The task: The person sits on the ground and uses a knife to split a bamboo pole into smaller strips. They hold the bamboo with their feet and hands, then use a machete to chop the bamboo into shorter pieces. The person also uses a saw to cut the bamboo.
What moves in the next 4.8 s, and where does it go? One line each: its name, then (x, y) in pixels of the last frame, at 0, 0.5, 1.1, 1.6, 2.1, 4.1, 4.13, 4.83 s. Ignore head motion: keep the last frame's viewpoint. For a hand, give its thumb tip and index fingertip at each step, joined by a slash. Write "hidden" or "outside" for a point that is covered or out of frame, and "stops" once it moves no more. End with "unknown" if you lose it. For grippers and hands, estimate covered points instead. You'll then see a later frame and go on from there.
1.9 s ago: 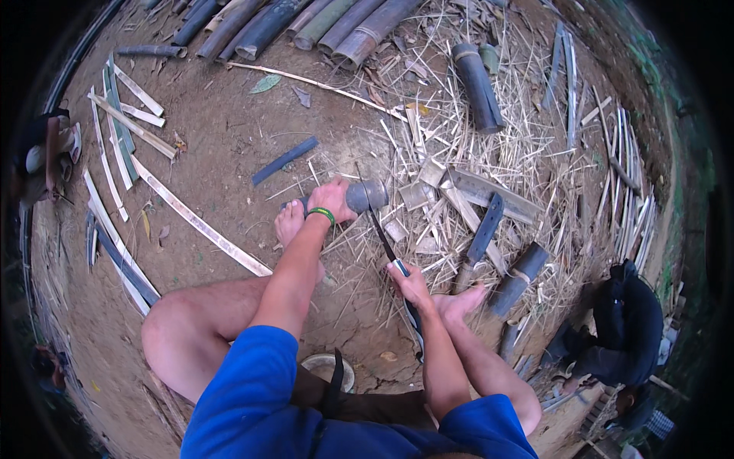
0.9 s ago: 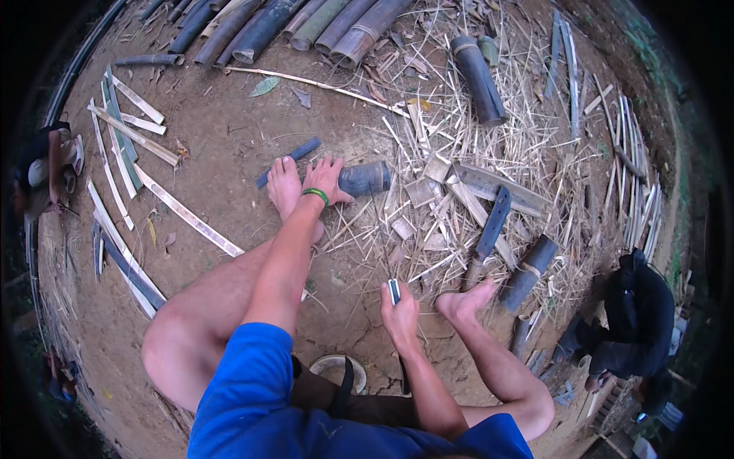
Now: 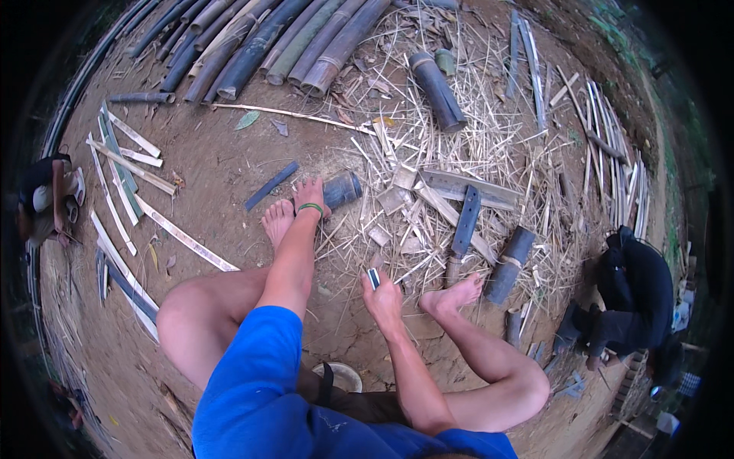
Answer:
folding saw with black and white handle: (373, 275) (369, 285) (375, 277) (369, 248) (367, 238) (397, 244) stops
machete with wooden handle: (463, 232) (463, 232) (463, 232) (463, 232) (463, 232) (463, 232) (463, 232) (461, 196)
short bamboo workpiece: (333, 194) (328, 202) (329, 206) (332, 202) (329, 200) (269, 191) (264, 189) (317, 202)
left hand: (326, 214)/(321, 180) (320, 218)/(322, 188) (336, 218)/(331, 192) (338, 214)/(329, 189) (335, 211)/(328, 188) (288, 181)/(266, 165) (282, 177)/(260, 163) (347, 209)/(312, 180)
right hand: (366, 275)/(374, 277) (363, 282)/(368, 283) (367, 275)/(375, 281) (364, 247)/(373, 245) (363, 242)/(372, 241) (422, 243)/(444, 238) (431, 242)/(452, 237) (445, 237)/(450, 234)

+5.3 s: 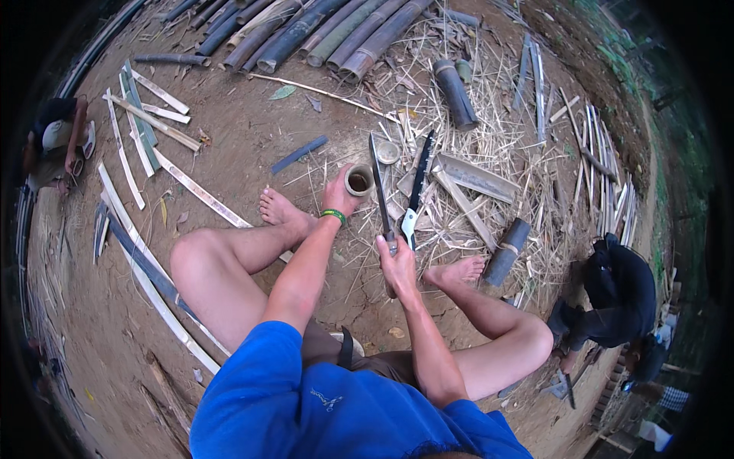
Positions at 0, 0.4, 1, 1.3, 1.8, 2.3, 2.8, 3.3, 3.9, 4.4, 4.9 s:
machete with wooden handle: (381, 201) (376, 185) (371, 189) (374, 186) (371, 185) (368, 186) (369, 183) (369, 195) (362, 180) (358, 180) (355, 185)
short bamboo workpiece: (358, 184) (362, 174) (364, 175) (362, 176) (361, 175) (364, 176) (381, 176) stops
left hand: (369, 194)/(351, 164) (374, 188)/(357, 158) (372, 189)/(354, 159) (372, 190)/(352, 159) (351, 176)/(346, 162) (358, 168)/(346, 160) (359, 121)/(347, 105) (468, 74)/(476, 33) (327, 242)/(319, 250) (356, 222)/(363, 212) (369, 227)/(363, 232)
right hand: (380, 237)/(387, 244) (373, 222)/(379, 229) (369, 222)/(375, 231) (371, 220)/(373, 231) (370, 218)/(372, 233) (370, 219)/(374, 230) (370, 218)/(375, 229) (367, 219)/(372, 228) (364, 218)/(369, 229) (370, 212)/(373, 224) (465, 224)/(477, 231)

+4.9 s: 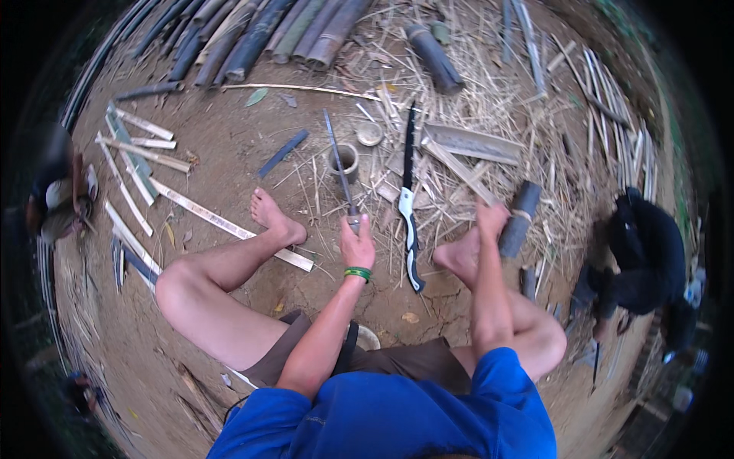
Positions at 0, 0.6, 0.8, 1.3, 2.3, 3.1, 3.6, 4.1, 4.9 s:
machete with wooden handle: (342, 174) (360, 174) (356, 172) (358, 171) (353, 199) (343, 205) (313, 182) (352, 187) (367, 180)
short bamboo workpiece: (343, 163) (343, 163) (343, 163) (343, 163) (343, 163) (343, 163) (334, 169) (340, 180) (354, 174)
dark bamboo log with pale ring: (520, 218) (531, 200) (492, 131) (342, 108) (408, 120) (481, 195) (473, 206) stops
left hand: (363, 216)/(359, 220) (382, 217)/(374, 223) (378, 214)/(370, 222) (380, 211)/(372, 217) (359, 232)/(344, 237) (352, 239)/(340, 245) (338, 224)/(332, 232) (365, 231)/(355, 235) (374, 228)/(361, 229)
right hand: (475, 197)/(490, 202) (518, 209)/(539, 212) (484, 159)/(515, 129) (396, 158)/(401, 95) (411, 163)/(451, 111) (443, 187)/(473, 184) (363, 166)/(366, 151) (366, 172)/(367, 160) (375, 169)/(375, 159)

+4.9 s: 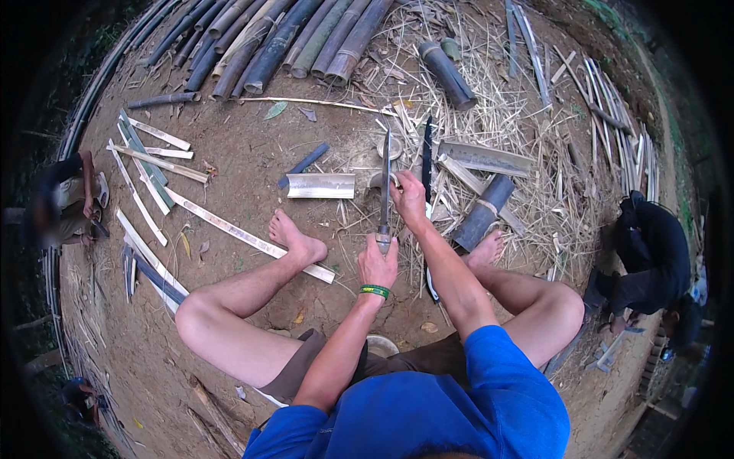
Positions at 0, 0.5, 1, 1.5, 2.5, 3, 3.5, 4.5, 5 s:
machete with wooden handle: (385, 193) (365, 199) (361, 220) (364, 219) (364, 236) (371, 237) (360, 236) (362, 237) (371, 252)
short bamboo workpiece: (383, 185) (366, 196) (357, 219) (356, 218) (363, 246) (363, 247) (354, 245) (335, 253) (335, 253)
dark bamboo log with pale ring: (483, 212) (483, 212) (483, 212) (483, 212) (483, 212) (483, 212) (483, 212) (484, 176) (328, 225)
left hand: (394, 238)/(381, 240) (381, 250)/(372, 255) (377, 267)/(367, 270) (380, 264)/(370, 268) (383, 281)/(370, 280) (380, 287)/(369, 285) (377, 288)/(366, 286) (375, 290)/(366, 289) (381, 287)/(371, 284)
right hand: (391, 182)/(391, 173) (377, 196)/(376, 185) (369, 217)/(367, 206) (371, 213)/(370, 204) (374, 232)/(373, 225) (377, 233)/(377, 225) (370, 240)/(368, 223) (468, 196)/(488, 185) (391, 248)/(372, 193)

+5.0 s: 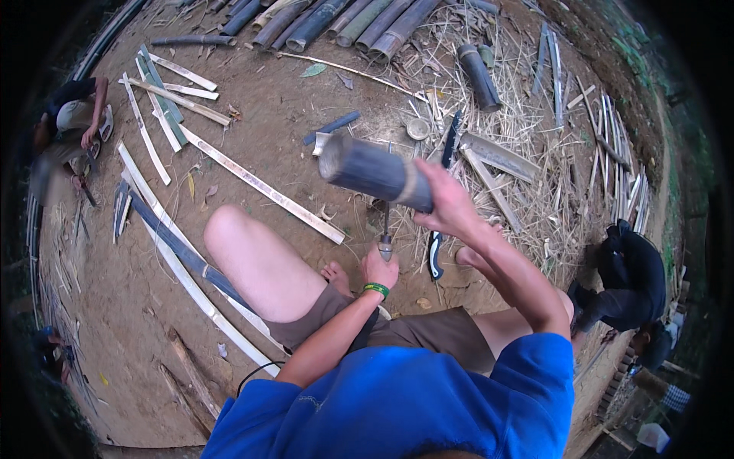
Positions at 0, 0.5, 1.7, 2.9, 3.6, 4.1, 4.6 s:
machete with wooden handle: (387, 218) (386, 215) (375, 207) (384, 202) (392, 203) (380, 207) (374, 190)
short bamboo workpiece: (378, 210) (378, 210) (378, 210) (368, 195) (368, 184) (353, 191) (355, 188)
dark bamboo log with pale ring: (378, 176) (385, 174) (466, 166) (518, 234) stops
left hand: (392, 253)/(382, 249) (389, 253)/(380, 249) (383, 244)/(372, 243) (357, 184)/(353, 178) (356, 176)/(353, 170) (350, 177)/(346, 171) (356, 179)/(354, 173)
right hand: (421, 211)/(419, 157) (412, 214)/(415, 152) (453, 200)/(484, 178) (391, 225)/(391, 238) (387, 228)/(389, 241) (383, 232)/(391, 242) (380, 231)/(386, 236)

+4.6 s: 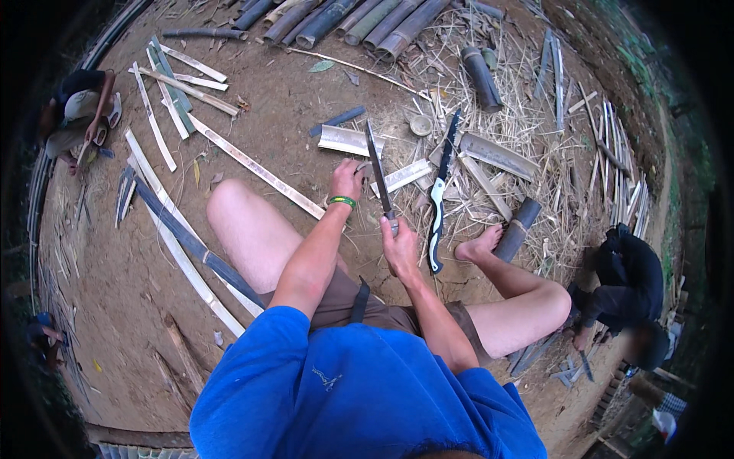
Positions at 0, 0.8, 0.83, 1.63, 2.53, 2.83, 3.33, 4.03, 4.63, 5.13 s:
machete with wooden handle: (380, 180) (371, 177) (371, 177) (367, 175) (368, 179) (360, 174) (353, 173) stops
short bamboo workpiece: (362, 170) (360, 172) (360, 172) (357, 174) (361, 172) (357, 166) (347, 167) stops
left hand: (363, 170)/(362, 164) (359, 169)/(358, 164) (359, 169)/(358, 164) (352, 161)/(343, 143) (346, 167)/(340, 156) (354, 163)/(352, 157) (349, 168)/(343, 164) stops
right hand: (384, 219)/(390, 226) (377, 218)/(385, 224) (378, 218)/(385, 223) (374, 218)/(385, 221) (371, 216)/(382, 220) (367, 212)/(378, 214) (362, 212)/(373, 217) stops

